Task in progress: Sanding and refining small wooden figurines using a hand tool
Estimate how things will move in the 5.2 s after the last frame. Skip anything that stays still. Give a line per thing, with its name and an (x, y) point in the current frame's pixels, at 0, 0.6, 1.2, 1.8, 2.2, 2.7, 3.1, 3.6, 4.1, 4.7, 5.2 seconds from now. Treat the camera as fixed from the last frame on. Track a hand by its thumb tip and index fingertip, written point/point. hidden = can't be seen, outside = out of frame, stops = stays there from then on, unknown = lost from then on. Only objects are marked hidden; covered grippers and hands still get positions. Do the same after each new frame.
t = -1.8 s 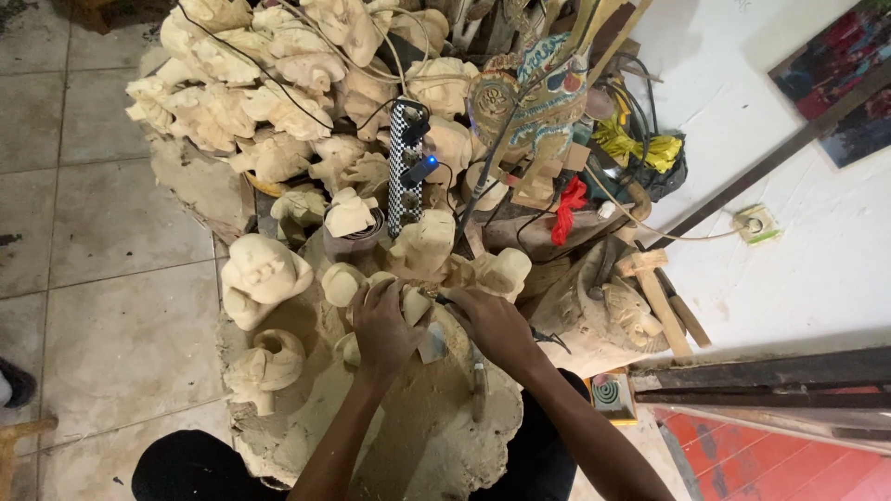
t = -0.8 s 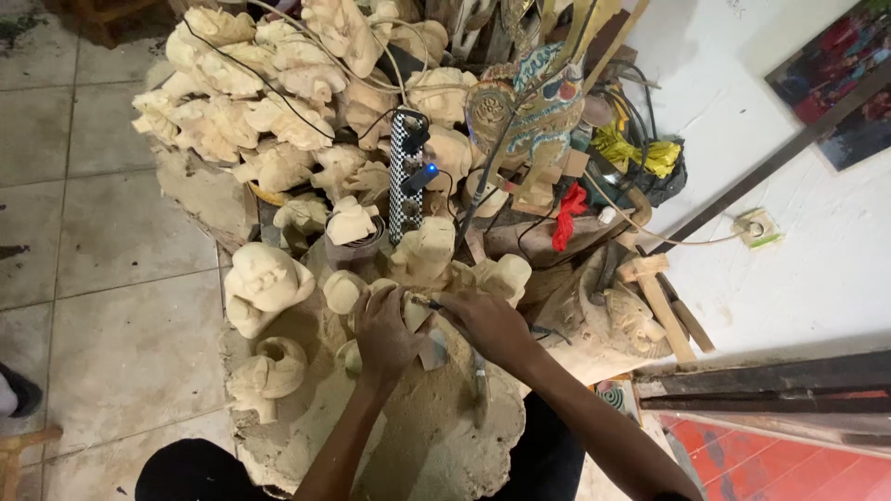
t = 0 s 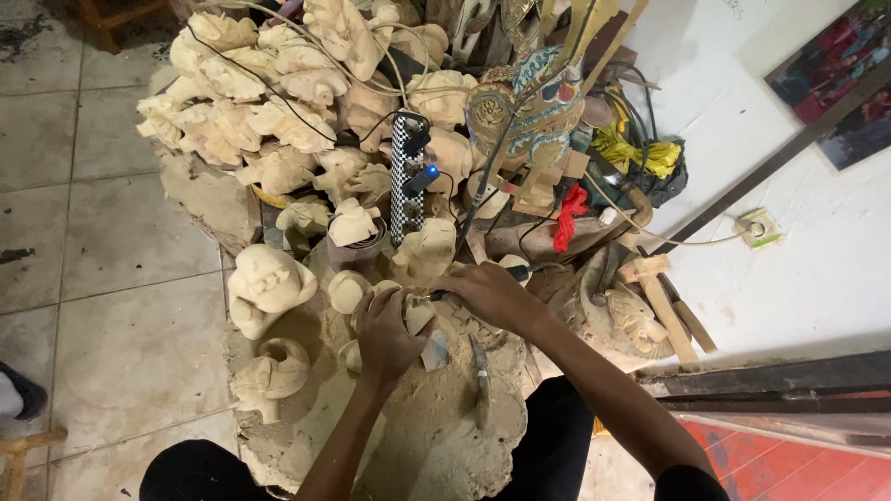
corded rotary sanding tool: (477, 285) (472, 285) (474, 282) (472, 285) (475, 296) (473, 320) (462, 332) (455, 341) (453, 339) (454, 343) (448, 346)
left hand: (431, 323)/(407, 291) (432, 327)/(410, 293) (432, 325)/(412, 291) (433, 327)/(411, 292) (433, 327)/(412, 294) (430, 340)/(411, 303) (430, 344)/(411, 307) (429, 340)/(411, 302) (427, 330)/(407, 297) (425, 331)/(406, 297) (422, 335)/(407, 296)
right hand: (442, 298)/(426, 284) (447, 300)/(430, 295) (444, 298)/(433, 300) (440, 305)/(435, 306) (442, 311)/(432, 307) (445, 319)/(432, 311) (443, 321)/(433, 309) (438, 329)/(432, 318) (440, 327)/(432, 322) (437, 328)/(430, 323) (432, 332)/(429, 325)

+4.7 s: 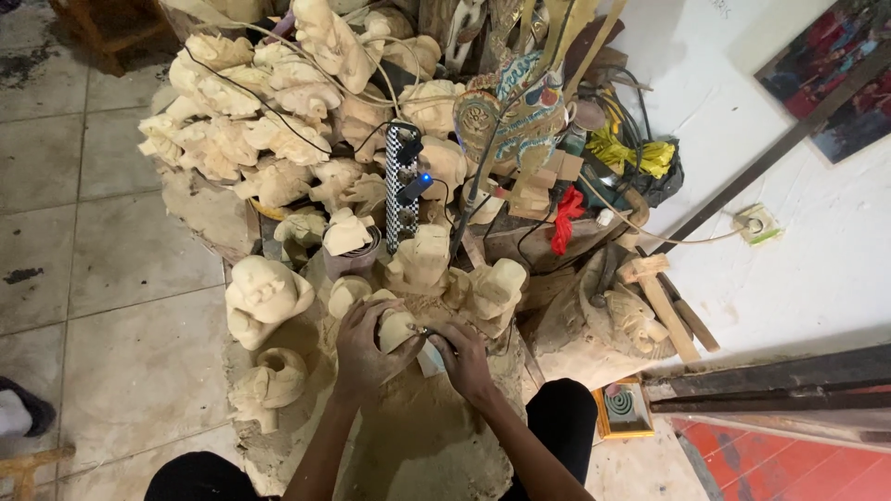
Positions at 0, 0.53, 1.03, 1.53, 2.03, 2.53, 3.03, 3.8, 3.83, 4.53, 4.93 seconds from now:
corded rotary sanding tool: (448, 344) (442, 347) (453, 338) (453, 328) (447, 313) (443, 313) (440, 307) (442, 306) (442, 306) (449, 304) (450, 308)
left hand: (419, 332)/(399, 299) (416, 336)/(400, 298) (418, 350)/(407, 301) (411, 330)/(373, 293) (421, 311)/(400, 282) (403, 318)/(382, 274) (402, 324)/(391, 268) (404, 321)/(393, 268) stops
right hand: (431, 329)/(425, 325) (426, 333)/(423, 326) (439, 327)/(435, 322) (437, 317)/(433, 309) (431, 305)/(430, 300) (431, 301)/(424, 295) (431, 298)/(424, 286) (429, 300)/(422, 288) (431, 298)/(424, 285) (425, 297)/(418, 290) (420, 304)/(415, 295)

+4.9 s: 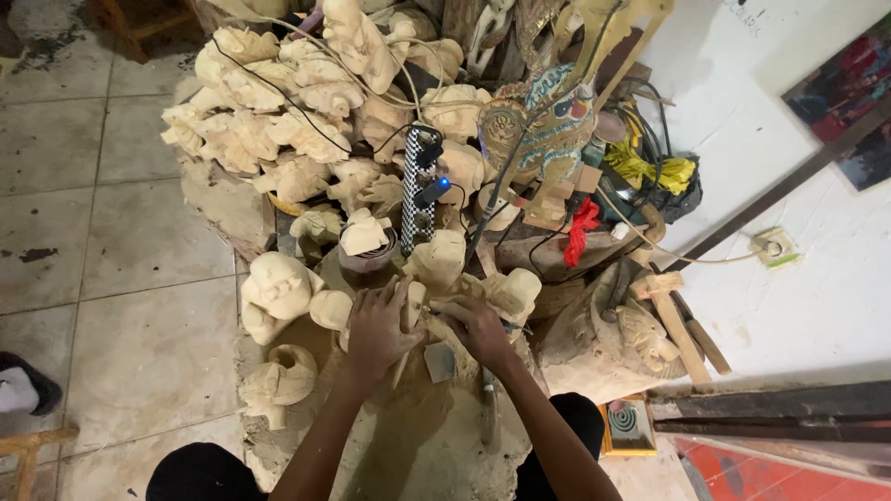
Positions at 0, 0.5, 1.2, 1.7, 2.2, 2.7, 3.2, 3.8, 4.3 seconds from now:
corded rotary sanding tool: (465, 317) (467, 320) (467, 330) (463, 315) (459, 313) (455, 315) (458, 316) (469, 296) (468, 294)
left hand: (421, 326)/(412, 275) (423, 361)/(408, 276) (423, 368)/(407, 278) stops
right hand: (435, 312)/(430, 302) (443, 317)/(438, 310) (435, 326)/(429, 320) (440, 307)/(435, 296) (443, 304)/(437, 291) (444, 305)/(439, 290) (436, 311)/(431, 299) (436, 286)/(434, 285) (430, 290)/(432, 290)

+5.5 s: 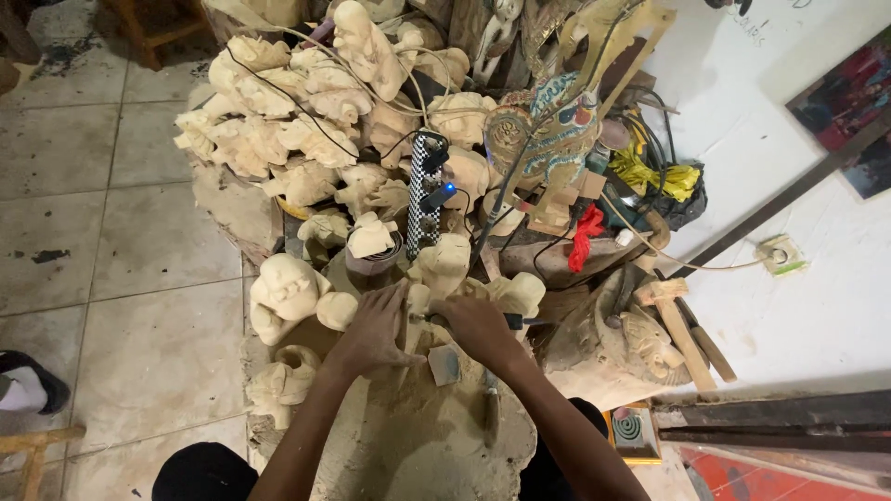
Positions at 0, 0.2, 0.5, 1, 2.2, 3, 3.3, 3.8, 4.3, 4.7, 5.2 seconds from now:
pale wooden figurine with flat oval base: (409, 321) (409, 321) (409, 321) (410, 322) (406, 328) (396, 306) (397, 305) (395, 303) (397, 312) (400, 318) (397, 309)
corded rotary sanding tool: (471, 320) (471, 328) (476, 313) (473, 316) (484, 321) (475, 331) (471, 337) (468, 337) (480, 315) (479, 299) (479, 322)
left hand: (428, 370)/(408, 285) (431, 372)/(407, 283) (430, 370)/(407, 282) (432, 368)/(408, 281) (388, 294)/(369, 265) (377, 271)/(370, 255) (375, 270)/(366, 254) (366, 269)/(356, 257) (373, 273)/(360, 259) (381, 278)/(373, 265) (380, 272)/(374, 256)
right hand: (429, 317)/(433, 312) (432, 328)/(432, 324) (447, 307)/(445, 303) (445, 308)/(441, 303) (467, 310)/(460, 307) (451, 327)/(441, 317) (448, 334)/(441, 329) (444, 336)/(439, 332) (457, 307)/(449, 300) (453, 288)/(446, 285) (455, 321)/(444, 311)

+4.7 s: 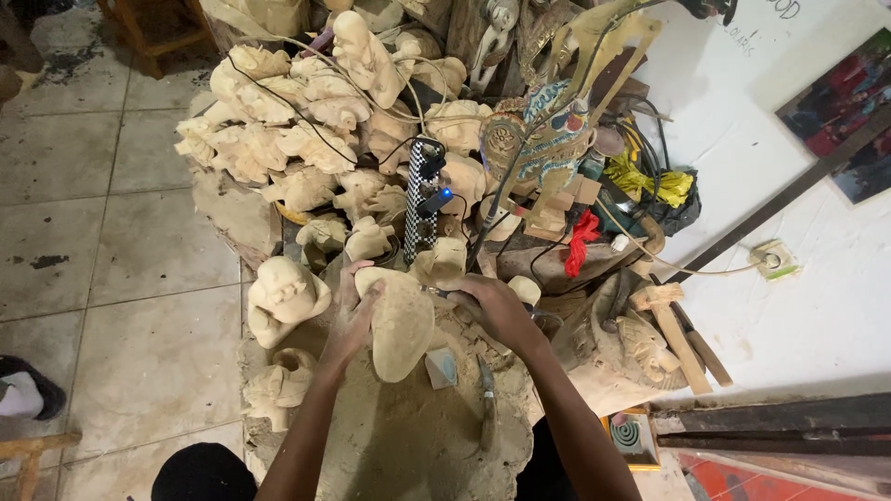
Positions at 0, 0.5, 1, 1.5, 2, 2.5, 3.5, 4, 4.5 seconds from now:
pale wooden figurine with flat oval base: (395, 320) (393, 311) (395, 319) (390, 309) (390, 309) (387, 303) (402, 302) (402, 302) (405, 293)
corded rotary sanding tool: (473, 301) (473, 324) (464, 299) (440, 309) (439, 309) (440, 312) (456, 314) (464, 308) (463, 303)
left hand: (377, 280)/(369, 267) (377, 275)/(370, 258) (387, 276)/(381, 260) (371, 284)/(361, 266) (408, 354)/(369, 292) (395, 354)/(369, 297) (399, 355)/(385, 304) (419, 345)/(398, 288) (409, 332)/(394, 281)
right hand: (448, 290)/(441, 287) (449, 323)/(439, 312) (447, 290)/(439, 277) (431, 301)/(419, 287) (432, 304)/(420, 291) (432, 308)/(418, 293) (427, 303)/(434, 304) (436, 296)/(446, 299) (445, 298)/(448, 291)

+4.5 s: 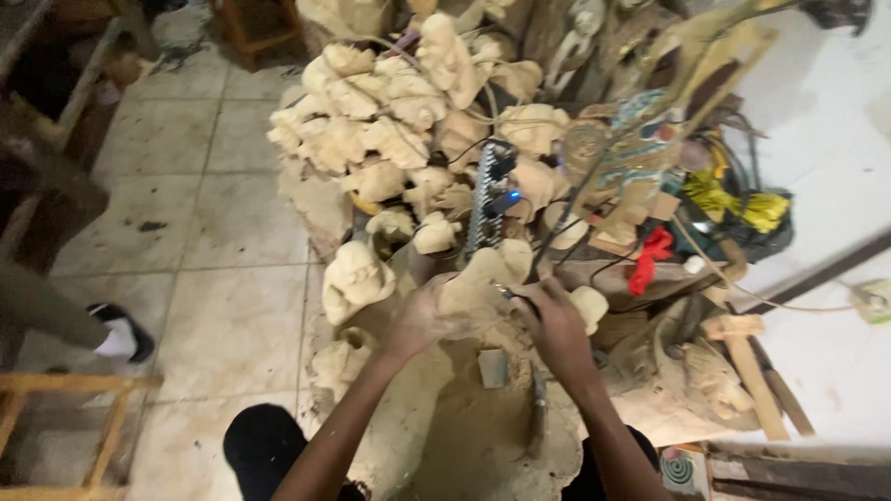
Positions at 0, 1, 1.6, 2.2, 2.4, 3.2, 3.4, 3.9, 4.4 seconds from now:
corded rotary sanding tool: (530, 306) (542, 315) (543, 322) (538, 325) (548, 321) (524, 321) (526, 312) (528, 311) (536, 306)
left hand: (473, 328)/(463, 276) (472, 341)/(457, 284) (463, 333)/(454, 275) (458, 323)/(454, 262) (454, 327)/(452, 264) (461, 340)/(443, 281) (475, 336)/(454, 285) (488, 329)/(462, 283) (485, 326)/(461, 278)
right hand: (513, 299)/(516, 292) (522, 301)/(528, 303) (529, 311)/(531, 310) (516, 317)/(521, 317) (528, 309)/(534, 309) (485, 304)/(492, 308) (491, 287)/(507, 302) (491, 290)/(498, 297) (506, 284)/(510, 292)

